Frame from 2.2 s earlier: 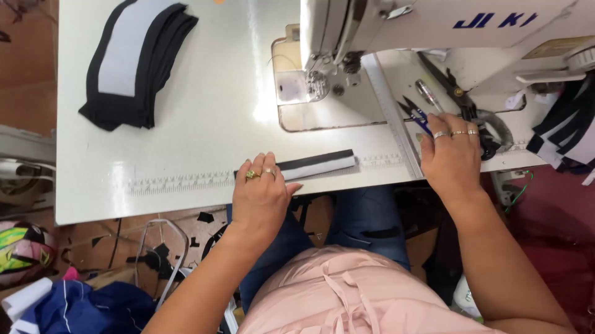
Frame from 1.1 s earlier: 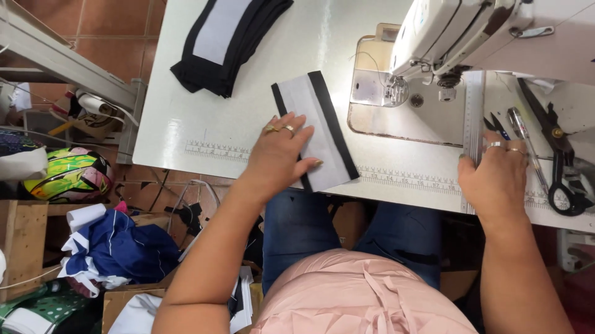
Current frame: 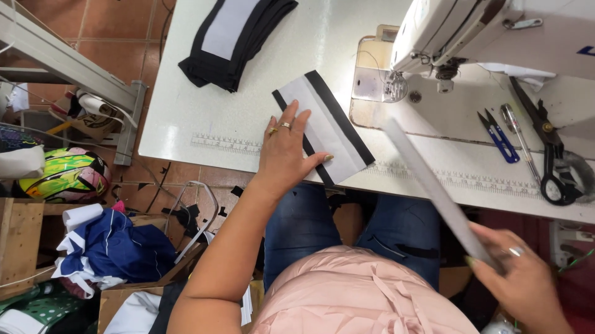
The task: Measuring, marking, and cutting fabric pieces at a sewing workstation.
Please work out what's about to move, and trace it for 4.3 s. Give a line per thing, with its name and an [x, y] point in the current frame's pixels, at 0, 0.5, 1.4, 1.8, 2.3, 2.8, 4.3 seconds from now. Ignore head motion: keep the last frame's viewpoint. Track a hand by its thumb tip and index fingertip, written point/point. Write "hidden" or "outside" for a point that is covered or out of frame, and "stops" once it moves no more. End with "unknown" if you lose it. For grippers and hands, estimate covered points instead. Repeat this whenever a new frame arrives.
metal ruler: [441, 197] [334, 154] stops
right hand: [473, 264]/[470, 227] [360, 211]/[354, 180] [371, 158]/[363, 139] stops

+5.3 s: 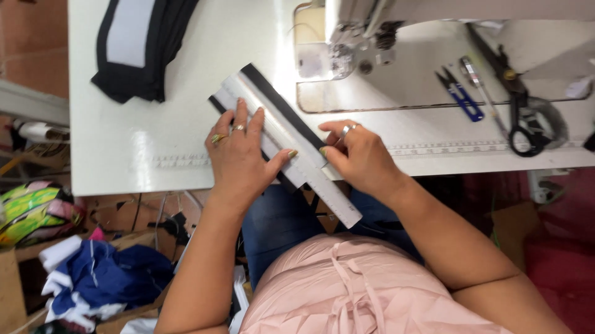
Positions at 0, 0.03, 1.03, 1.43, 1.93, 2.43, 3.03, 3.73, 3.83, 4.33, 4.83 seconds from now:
metal ruler: [292, 151] [292, 151] [297, 152] [298, 153] [298, 153] [296, 151] [295, 149] [297, 152] [297, 151] [297, 148] [452, 153]
clear ballpoint pen: [482, 93] [482, 93] [451, 171] [274, 86] [267, 85] [268, 83] [373, 180] [269, 80] [269, 82] [365, 194] [534, 207]
left hand: [292, 154]/[259, 112] [292, 155]/[260, 112] [294, 152]/[261, 111] [292, 153]/[259, 111] [293, 155]/[260, 112] [292, 154]/[260, 111] [294, 153]/[261, 110] [292, 154]/[260, 112] [293, 154]/[259, 112] [293, 152]/[261, 110] [255, 122]/[209, 87]
right hand: [332, 148]/[324, 130] [334, 151]/[326, 131] [410, 157]/[422, 154] [260, 84]/[253, 76] [254, 84]/[251, 79] [255, 85]/[252, 80] [361, 184]/[348, 186] [254, 83]/[253, 78] [259, 84]/[254, 78] [365, 196]/[359, 197] [507, 219]/[483, 182]

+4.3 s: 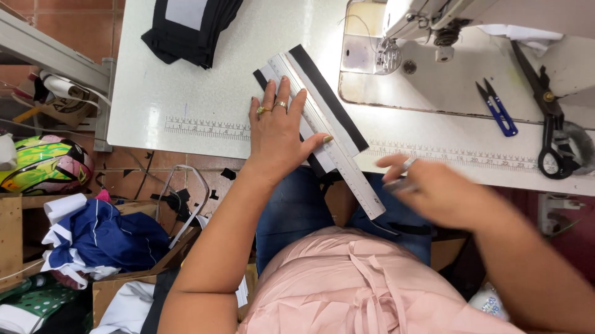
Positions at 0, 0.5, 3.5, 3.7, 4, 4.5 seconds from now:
metal ruler: [327, 136] [479, 164] [484, 112] stops
clear ballpoint pen: [400, 184] [561, 222] [498, 57] stops
black fabric piece with white interfacing: hidden hidden [291, 118] [278, 88] [264, 65] outside
left hand: [327, 137]/[303, 91] [294, 102]/[257, 60] [303, 115]/[298, 83] [286, 81]/[279, 61] [255, 48]/[258, 44] outside
right hand: [395, 188]/[386, 190] [528, 233]/[509, 195] [532, 66]/[527, 60] [518, 41]/[514, 55] [506, 50]/[507, 55] [494, 74]/[501, 59]

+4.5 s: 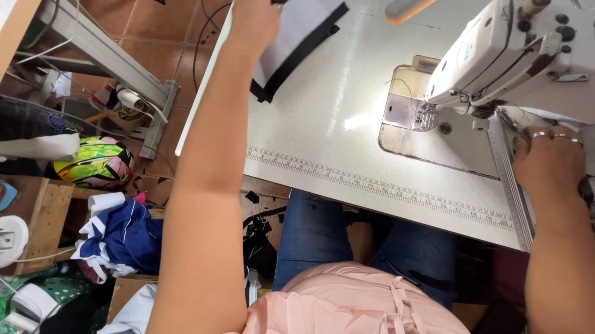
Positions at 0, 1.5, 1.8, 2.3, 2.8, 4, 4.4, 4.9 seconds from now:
black fabric piece with white interfacing: [293, 39] [289, 23] [309, 67] [348, 150] [344, 151] [333, 163] [348, 173] [353, 176]
large black tailor's shears: [574, 182] [574, 182] [574, 182] [574, 182] [574, 182] hidden [441, 258] [426, 243]
left hand: [274, 13]/[275, 5] [286, 26]/[287, 23] outside [356, 178]/[359, 149] [352, 172]/[358, 149] [346, 183]/[363, 165] [358, 195]/[380, 181] [356, 201]/[385, 185]
right hand: [521, 143]/[529, 132] [528, 145]/[532, 129] [537, 147]/[539, 130] [565, 200]/[559, 185] [553, 218]/[554, 204] unknown

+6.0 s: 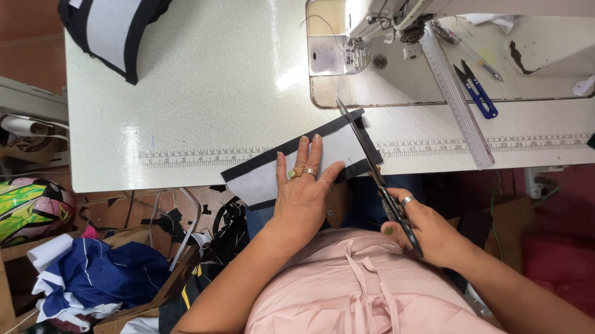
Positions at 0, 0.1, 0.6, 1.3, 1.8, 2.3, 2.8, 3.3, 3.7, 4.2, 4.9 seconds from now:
black fabric piece with white interfacing: [301, 160] [301, 158] [255, 112] [322, 141] [321, 147] [321, 148] [322, 145] stops
large black tailor's shears: [379, 179] [381, 178] [530, 102] [519, 81] stops
left hand: [325, 188]/[339, 166] [323, 185]/[337, 164] [388, 194]/[394, 158] [328, 169]/[344, 158] [292, 183]/[288, 167] [282, 167]/[284, 163] [283, 157]/[279, 154] [284, 157]/[281, 153] [280, 158]/[289, 149] [285, 158]/[280, 143] [323, 195]/[302, 154]
right hand: [382, 224]/[384, 197] [386, 227]/[386, 202] [513, 153]/[537, 114] [388, 169]/[391, 148] [354, 177]/[354, 163] [373, 156]/[362, 154] [371, 141]/[369, 138] [371, 140]/[370, 137] [353, 159]/[340, 143] [330, 185]/[317, 162] [335, 181]/[318, 160]

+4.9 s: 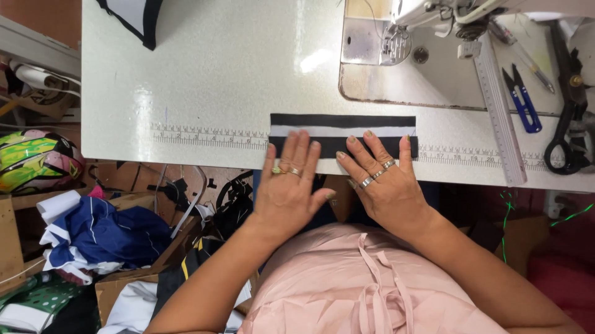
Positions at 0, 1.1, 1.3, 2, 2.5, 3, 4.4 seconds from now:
black fabric piece with white interfacing: [343, 136] [353, 124] [356, 155] [360, 155] stops
left hand: [336, 192]/[320, 146] [337, 127]/[332, 133] [324, 163]/[326, 160] [312, 157]/[318, 152] [309, 149]/[317, 143] [312, 146]/[328, 141] [342, 189]/[332, 141]
right hand: [351, 179]/[336, 155] [384, 130]/[390, 134] [389, 164]/[388, 161] [404, 160]/[403, 152] [402, 150]/[400, 145] [400, 154]/[390, 138] [390, 192]/[396, 158]

